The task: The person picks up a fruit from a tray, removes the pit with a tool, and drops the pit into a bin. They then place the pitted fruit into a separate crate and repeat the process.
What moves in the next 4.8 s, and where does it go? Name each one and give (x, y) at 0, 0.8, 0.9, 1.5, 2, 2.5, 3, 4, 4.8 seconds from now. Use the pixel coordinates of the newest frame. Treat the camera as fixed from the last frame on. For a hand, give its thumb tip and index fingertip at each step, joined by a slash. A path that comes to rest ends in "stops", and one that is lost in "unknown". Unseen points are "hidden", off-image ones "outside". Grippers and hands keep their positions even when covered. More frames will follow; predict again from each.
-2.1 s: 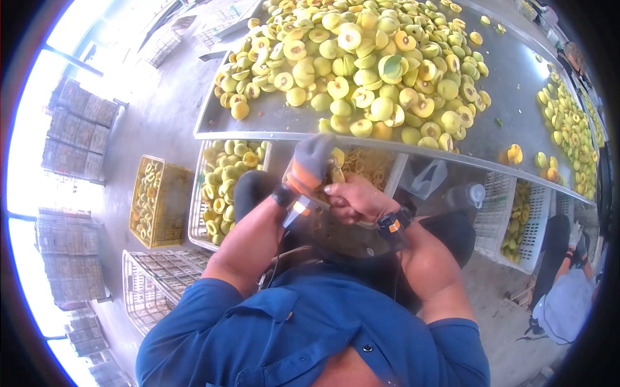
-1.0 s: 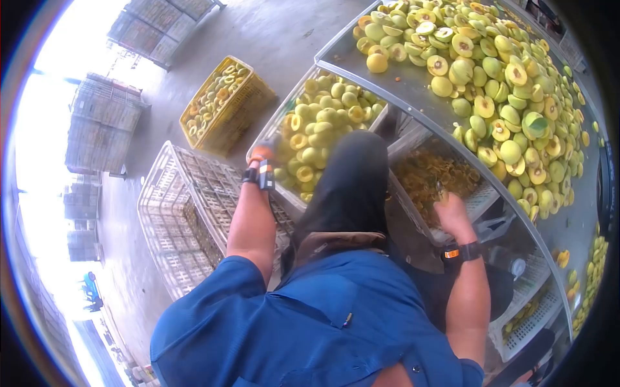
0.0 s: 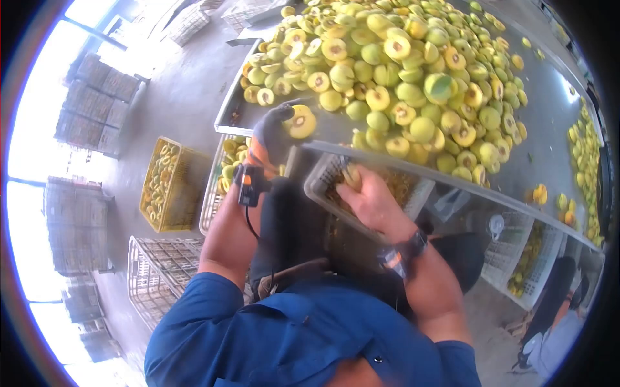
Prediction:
pitting tool with yellowish handle: (350, 174) (384, 175) (392, 165) (372, 184) (367, 190) (360, 199) (371, 219) (357, 191) (369, 176)
yellow peach half: (300, 122) (355, 162) (362, 164) (357, 166) (364, 168) (360, 173) (226, 192) hidden hidden
yellow-green peach half: (319, 82) (319, 82) (319, 82) (319, 82) (319, 82) (319, 82) (319, 82) (318, 80) (351, 149)
left hand: (289, 111)/(306, 105) (352, 160)/(360, 140) (355, 163)/(363, 143) (360, 176)/(363, 153) (365, 174)/(367, 156) (364, 159)/(365, 148) (220, 178)/(223, 175) (320, 90)/(312, 70) (352, 157)/(346, 148)
right hand: (342, 186)/(342, 180) (368, 180)/(366, 179) (376, 173)/(375, 170) (364, 197)/(362, 187) (355, 200)/(348, 204) (349, 214)/(356, 221) (376, 230)/(377, 226) (358, 202)/(365, 196) (363, 186)/(368, 176)

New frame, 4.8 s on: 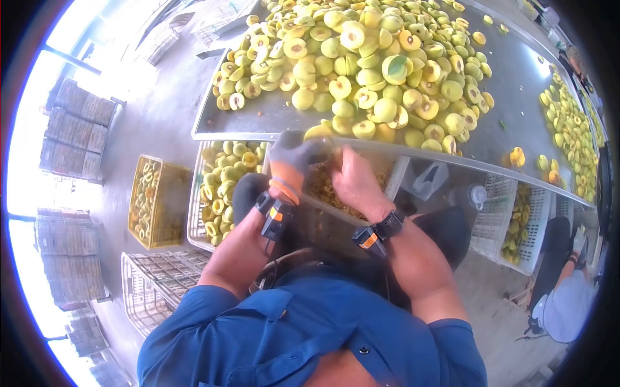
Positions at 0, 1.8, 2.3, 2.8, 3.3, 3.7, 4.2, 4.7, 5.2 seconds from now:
pitting tool with yellowish handle: (337, 156) (358, 201) (345, 182) (342, 148) (351, 151) (346, 155) (339, 159) (334, 182) (350, 203)
yellow-green peach half: hidden hidden hidden (305, 90) (340, 130) (338, 137) (329, 147) (336, 163) (246, 168)
left hand: (318, 140)/(312, 133) (240, 141)/(245, 139) (259, 111)/(248, 98) (298, 87)/(305, 79) (340, 138)/(339, 116) (339, 146)/(336, 123) (329, 145)/(331, 128) (331, 155)/(340, 141) (243, 154)/(247, 154)
right hand: (332, 166)/(336, 157) (354, 213)/(356, 213) (347, 193)/(351, 189) (336, 157)/(337, 151) (341, 161)/(339, 158) (345, 165)/(346, 157) (335, 170)/(334, 166) (326, 197)/(332, 202) (352, 214)/(355, 214)

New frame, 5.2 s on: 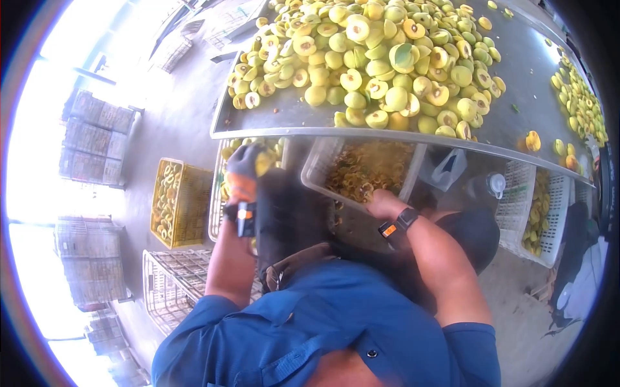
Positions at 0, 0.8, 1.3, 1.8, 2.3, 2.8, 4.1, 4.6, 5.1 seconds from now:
pitting tool with yellowish handle: (368, 194) (362, 180) (356, 150) (374, 141) (362, 152) (352, 158) (355, 163) (360, 133) (359, 145)
yellow-green peach half: (315, 95) (310, 97) (337, 135) (349, 139) (346, 137) (342, 143) hidden hidden hidden
yellow-green peach half: hidden hidden hidden hidden hidden hidden hidden (340, 98) (359, 124)
left hand: (259, 148)/(263, 148) (308, 97)/(308, 91) (324, 136)/(335, 121) (341, 147)/(346, 124) (341, 145)/(345, 122) (334, 138)/(334, 119) (277, 107)/(269, 101) (328, 97)/(334, 90) (353, 124)/(353, 111)
right hand: (371, 205)/(374, 205) (362, 188)/(369, 192) (347, 155)/(344, 146) (360, 148)/(358, 146) (355, 162)/(350, 160) (347, 170)/(346, 169) (357, 176)/(361, 174) (354, 141)/(356, 139) (356, 150)/(352, 145)

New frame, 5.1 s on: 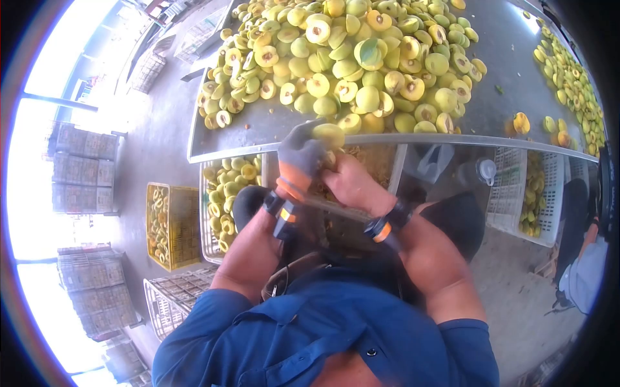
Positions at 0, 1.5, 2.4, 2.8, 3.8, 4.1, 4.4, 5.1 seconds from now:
pitting tool with yellowish handle: (329, 160) (337, 157) (346, 192) (333, 168) (345, 191) (345, 180) (340, 173) (344, 164)
yellow-green peach half: (318, 85) (318, 85) (318, 85) (318, 85) (318, 85) (318, 85) (318, 85) (322, 126)
left hand: (320, 138)/(320, 122) (315, 146)/(313, 134) (218, 154)/(222, 153) (307, 92)/(297, 78) (241, 240)/(238, 237) (246, 225)/(239, 221) (295, 110)/(293, 93) (311, 132)/(312, 116)
right hand: (325, 166)/(322, 160) (330, 166)/(334, 160) (340, 208)/(350, 211) (334, 184)/(340, 189) (340, 202)/(348, 199) (341, 193)/(349, 191) (337, 191)/(348, 197) (337, 179)/(339, 180)

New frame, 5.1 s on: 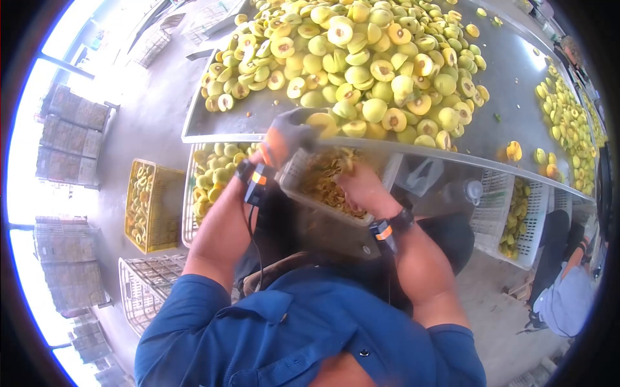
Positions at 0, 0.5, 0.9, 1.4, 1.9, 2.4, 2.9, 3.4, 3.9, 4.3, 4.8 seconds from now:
pitting tool with yellowish handle: (347, 164) (336, 171) (332, 176) (325, 186) (342, 188) (332, 175) (322, 186) (325, 186) (329, 171) (339, 151) (342, 153)
yellow-green peach half: (321, 126) (325, 150) (323, 153) (303, 150) hidden hidden hidden hidden hidden hidden hidden
green peach half: (312, 126) (312, 126) (312, 126) (312, 126) (312, 126) (307, 122) (198, 206) hidden hidden hidden hidden
yellow-green peach half: (312, 100) (312, 100) (312, 100) (312, 100) (312, 100) (312, 100) (312, 100) (312, 100) (311, 98) (315, 122) (328, 136)
left hand: (321, 128)/(322, 113) (323, 161)/(319, 149) (313, 150)/(319, 145) (297, 140)/(300, 135) (211, 194)/(204, 193) (309, 122)/(310, 112) (215, 210)/(210, 204) (205, 185)/(203, 183) (315, 106)/(314, 90) (302, 121)/(310, 120) (321, 132)/(331, 121)
right hand: (338, 177)/(338, 179) (332, 182)/(335, 176) (321, 188)/(321, 195) (321, 204)/(327, 208) (344, 199)/(350, 199) (333, 188)/(339, 184) (318, 197)/(327, 190) (323, 198)/(332, 192) (328, 182)/(335, 176) (329, 160)/(327, 156) (331, 160)/(329, 154)

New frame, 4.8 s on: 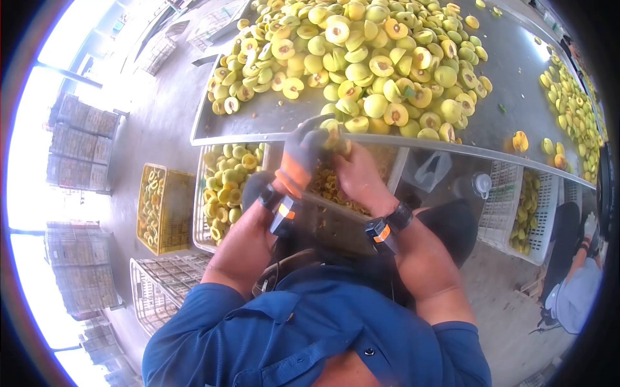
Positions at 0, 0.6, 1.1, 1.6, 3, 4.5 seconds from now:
pitting tool with yellowish handle: (343, 147) (330, 167) (330, 172) (333, 182) (325, 149) (332, 163)
yellow-green peach half: (329, 133) (326, 150) (291, 139) hidden hidden hidden
yellow-green peach half: (293, 88) (293, 88) (293, 88) (293, 88) (302, 103) (321, 142)
left hand: (320, 128)/(331, 116) (317, 141)/(321, 129) (283, 127)/(280, 119) (238, 208)/(235, 209) (306, 104)/(300, 92) (322, 147)/(321, 131)
right hand: (332, 154)/(330, 149) (320, 175)/(318, 177) (327, 183)/(333, 188) (329, 192)/(337, 186) (321, 157)/(326, 150) (322, 175)/(322, 181)

